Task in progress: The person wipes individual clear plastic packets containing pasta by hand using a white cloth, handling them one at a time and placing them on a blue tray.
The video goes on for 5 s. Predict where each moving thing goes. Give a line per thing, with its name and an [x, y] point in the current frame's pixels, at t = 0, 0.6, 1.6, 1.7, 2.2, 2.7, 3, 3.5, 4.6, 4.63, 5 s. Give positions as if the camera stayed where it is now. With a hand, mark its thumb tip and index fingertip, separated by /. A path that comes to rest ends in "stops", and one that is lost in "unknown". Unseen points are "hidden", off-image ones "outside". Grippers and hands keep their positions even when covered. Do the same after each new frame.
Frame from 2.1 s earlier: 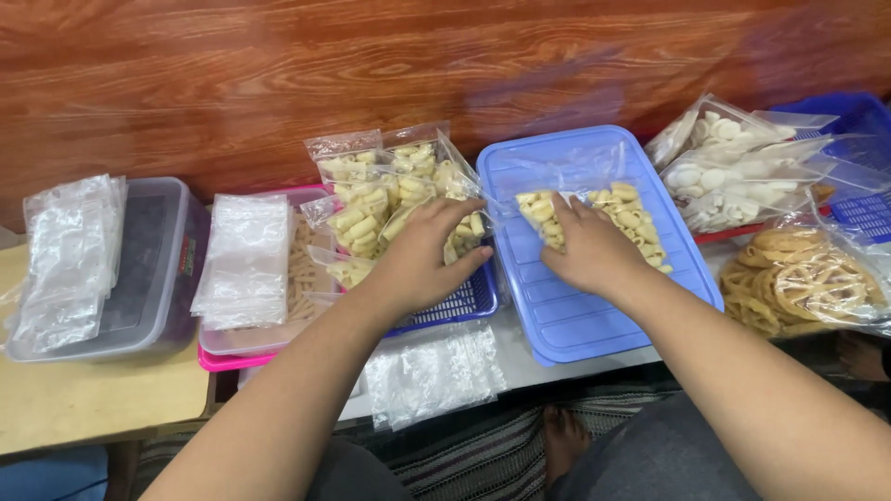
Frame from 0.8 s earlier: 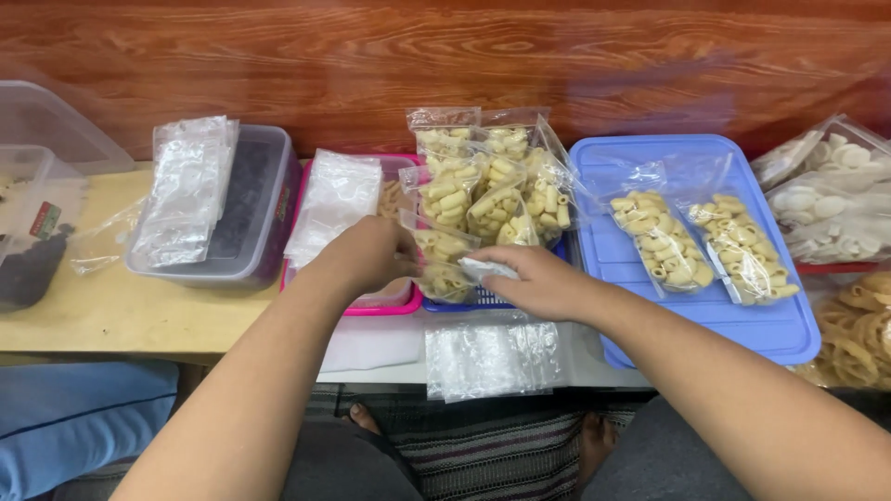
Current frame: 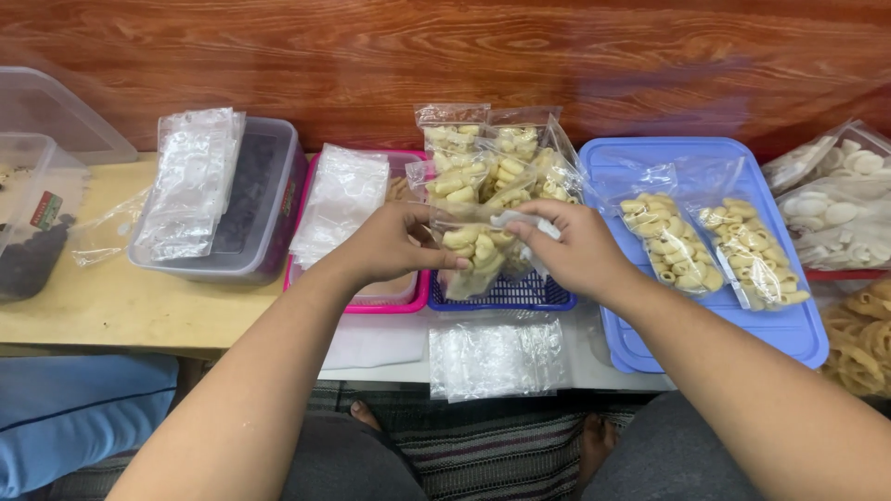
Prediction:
white cloth: [526, 225] [566, 192] [490, 184] [503, 175] [504, 161] [510, 175] [473, 214] [474, 227] [531, 189] [522, 182] [506, 181]
clear packet of tube pasta: [476, 256] [488, 229] [495, 248] [498, 241] [511, 241] [508, 222] [483, 163] [492, 156] [517, 229] [513, 230] [515, 256]
left hand: [465, 269]/[461, 230] [519, 235]/[497, 202] [481, 174]/[514, 189] [475, 167]/[510, 180] [499, 165]/[515, 164] [492, 160]/[475, 145] [468, 142]/[449, 124] [462, 143]/[444, 125] [500, 167]/[487, 141] [492, 165]/[483, 140] [479, 167]/[477, 158]
right hand: [513, 219]/[502, 212] [586, 164]/[576, 152] [505, 220]/[482, 164] [520, 200]/[506, 168] [519, 191]/[502, 146] [505, 208]/[515, 144] [464, 260]/[476, 189] [455, 281]/[468, 197] [521, 194]/[516, 156] [515, 202]/[508, 164] [504, 206]/[499, 158]

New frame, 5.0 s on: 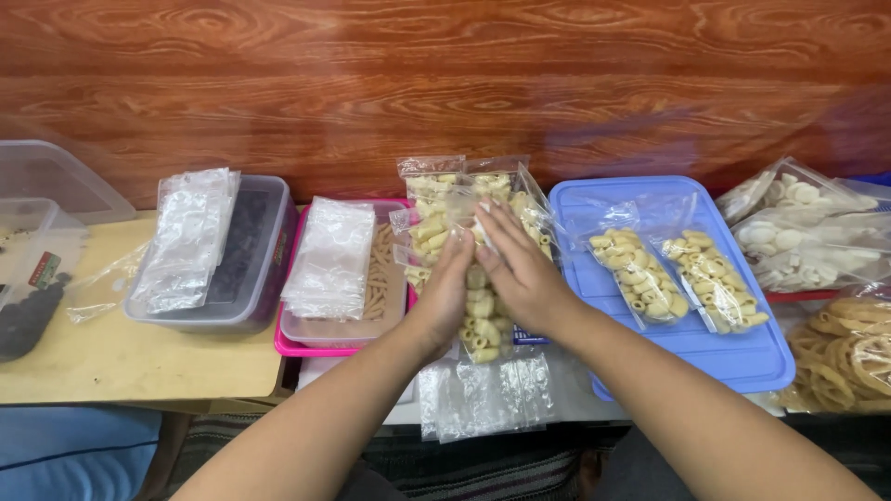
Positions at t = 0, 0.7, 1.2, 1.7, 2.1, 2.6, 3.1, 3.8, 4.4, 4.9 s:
white cloth: [480, 225] [479, 218] [485, 225] [490, 242] [484, 264] [472, 252] [457, 261] [511, 243] [477, 247] [466, 250]
clear packet of tube pasta: [480, 292] [469, 267] [477, 280] [492, 280] [476, 285] [457, 246] [434, 225] [472, 250] [459, 258] [448, 251]
left hand: [454, 215]/[455, 206] [460, 214]/[492, 204] [436, 211]/[458, 196] [453, 213]/[496, 219] [474, 212]/[524, 223] [428, 196]/[458, 201] [404, 183]/[432, 179] [433, 204]/[391, 193] [454, 199]/[441, 182] [425, 210]/[473, 217]
right hand: [479, 248]/[473, 205] [447, 304]/[464, 217] [443, 341]/[465, 235] [460, 305]/[486, 211] [454, 320]/[477, 223] [433, 343]/[463, 248] [417, 351]/[436, 261] [506, 257]/[507, 220] [483, 274]/[467, 222] [447, 298]/[459, 220]

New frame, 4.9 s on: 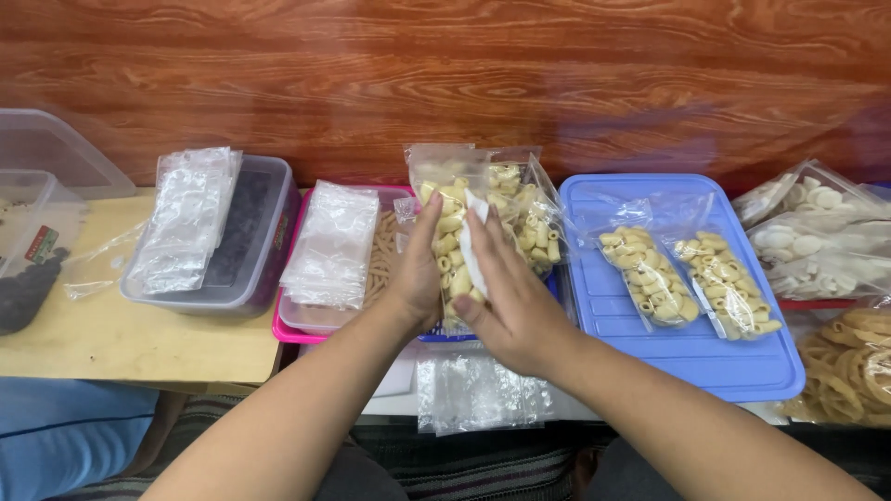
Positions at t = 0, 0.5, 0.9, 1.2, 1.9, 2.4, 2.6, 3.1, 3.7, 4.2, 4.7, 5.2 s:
white cloth: [473, 244] [501, 204] [496, 211] [451, 264] [491, 236] [484, 266] [522, 215] [519, 243] [536, 222] [508, 225] [509, 267] [668, 239]
clear packet of tube pasta: [454, 244] [474, 288] [479, 288] [450, 218] [479, 243] [458, 213] [492, 240] [492, 244] [511, 250] [496, 285] [478, 236] [618, 221]
left hand: [432, 199]/[481, 208] [458, 208]/[511, 243] [465, 205]/[520, 234] [423, 186]/[476, 183] [466, 186]/[525, 212] [418, 160]/[479, 170] [453, 204]/[500, 219] [464, 187]/[472, 196] [497, 201]/[507, 203] [495, 216]/[513, 218] [442, 198]/[431, 205] [595, 236]/[569, 194]
right hand: [452, 294]/[468, 212] [497, 251]/[492, 185] [500, 249]/[491, 192] [435, 336]/[446, 252] [456, 306]/[486, 208] [446, 339]/[485, 246] [479, 274]/[521, 194] [483, 303]/[521, 222] [506, 259]/[538, 197] [482, 263]/[509, 201] [469, 332]/[506, 243] [656, 257]/[644, 211]

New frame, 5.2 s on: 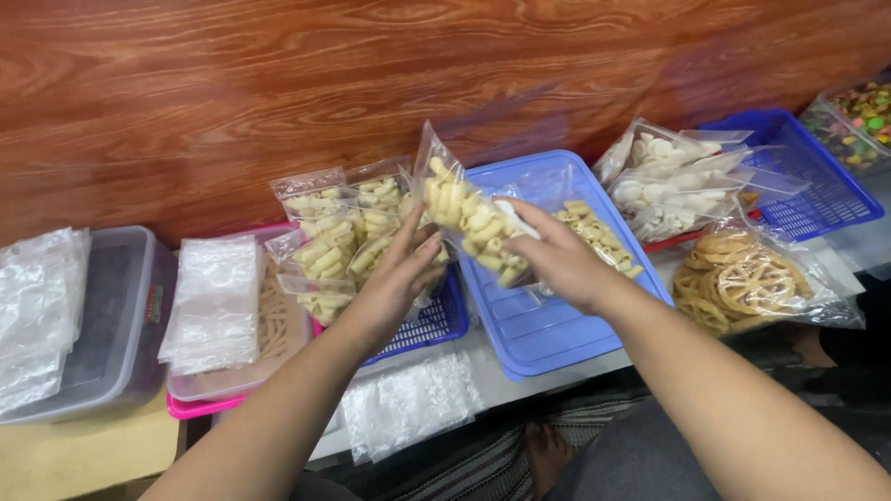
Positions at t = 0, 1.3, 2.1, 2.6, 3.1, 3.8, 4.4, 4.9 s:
white cloth: [515, 223] [535, 190] [361, 287] [377, 253] [402, 227] [331, 284] [347, 265] [354, 274]
clear packet of tube pasta: [473, 216] [523, 198] [530, 204] stops
clear packet of tube pasta: [323, 301] [323, 301] [353, 305] [362, 297] [362, 293] [367, 288] [363, 261] [353, 242]
left hand: [438, 238]/[419, 201] [400, 268]/[398, 242] [328, 308]/[328, 299] [331, 286]/[279, 230] [368, 262]/[357, 251] [328, 261]/[342, 251] [318, 232]/[314, 210] [305, 222]/[298, 198]
right hand: [505, 242]/[493, 201] [532, 197]/[523, 168] [348, 297]/[336, 280] [354, 273]/[354, 250] [376, 227]/[395, 215] [345, 308]/[322, 265] [356, 299]/[342, 249] [356, 308]/[355, 250]

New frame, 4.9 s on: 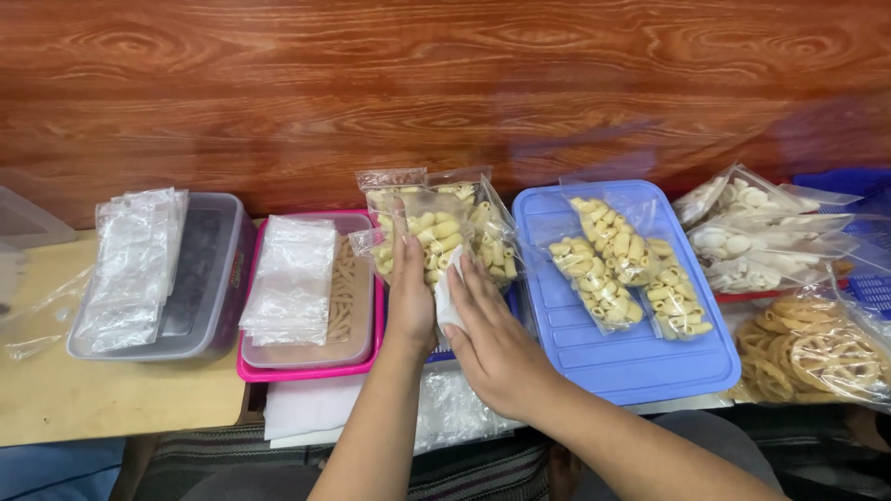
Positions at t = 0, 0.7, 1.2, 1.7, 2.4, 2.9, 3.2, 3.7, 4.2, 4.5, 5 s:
white cloth: [447, 292] [498, 251] [457, 308] [440, 311] [431, 303] [422, 293] [404, 338] [413, 314] [466, 270] [461, 276] [487, 288]
clear packet of tube pasta: [434, 250] [478, 279] [436, 253] [413, 246] [403, 272] [403, 304] [377, 293] [399, 327] [411, 355] [420, 313] [445, 313]
left hand: [408, 234]/[396, 204] [449, 239]/[437, 218] [417, 241]/[403, 222] [385, 235]/[373, 220] [378, 253]/[397, 231] [412, 280]/[402, 252] [369, 276]/[379, 261] [395, 290]/[401, 265] [432, 336]/[429, 291] [436, 310]/[422, 281] [442, 302]/[430, 271]
right hand: [446, 327]/[449, 267] [495, 274]/[495, 215] [437, 343]/[450, 263] [418, 352]/[436, 267] [404, 332]/[421, 257] [398, 319]/[417, 244] [379, 381]/[396, 293] [395, 338]/[404, 269] [439, 288]/[442, 277] [436, 272]/[441, 279] [449, 287]/[452, 298]

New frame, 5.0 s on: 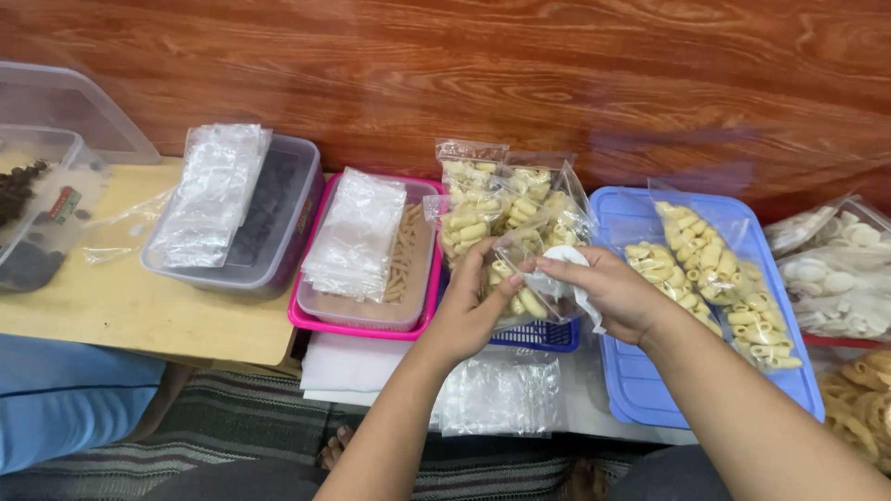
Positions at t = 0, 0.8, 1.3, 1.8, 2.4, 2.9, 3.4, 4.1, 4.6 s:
white cloth: [568, 267] [521, 290] [518, 293] [517, 292] [517, 293] [543, 281] [564, 273] [573, 302] [571, 316]
clear packet of tube pasta: [522, 284] [501, 310] [494, 314] [495, 312] [496, 311] [504, 299] [516, 299] [510, 299] [515, 305]
left hand: [518, 274]/[508, 241] [499, 282]/[479, 254] [498, 284]/[481, 258] [491, 283]/[477, 260] [503, 289]/[482, 263] [528, 339]/[489, 257] [518, 336]/[506, 232] [523, 353]/[501, 234] [520, 355]/[518, 239]
right hand: [528, 260]/[527, 273] [501, 299]/[497, 302] [493, 301]/[488, 298] [492, 297]/[486, 293] [507, 295]/[496, 289] [550, 293]/[523, 287] [538, 280]/[550, 247] [567, 292]/[512, 269] [552, 295]/[522, 275]

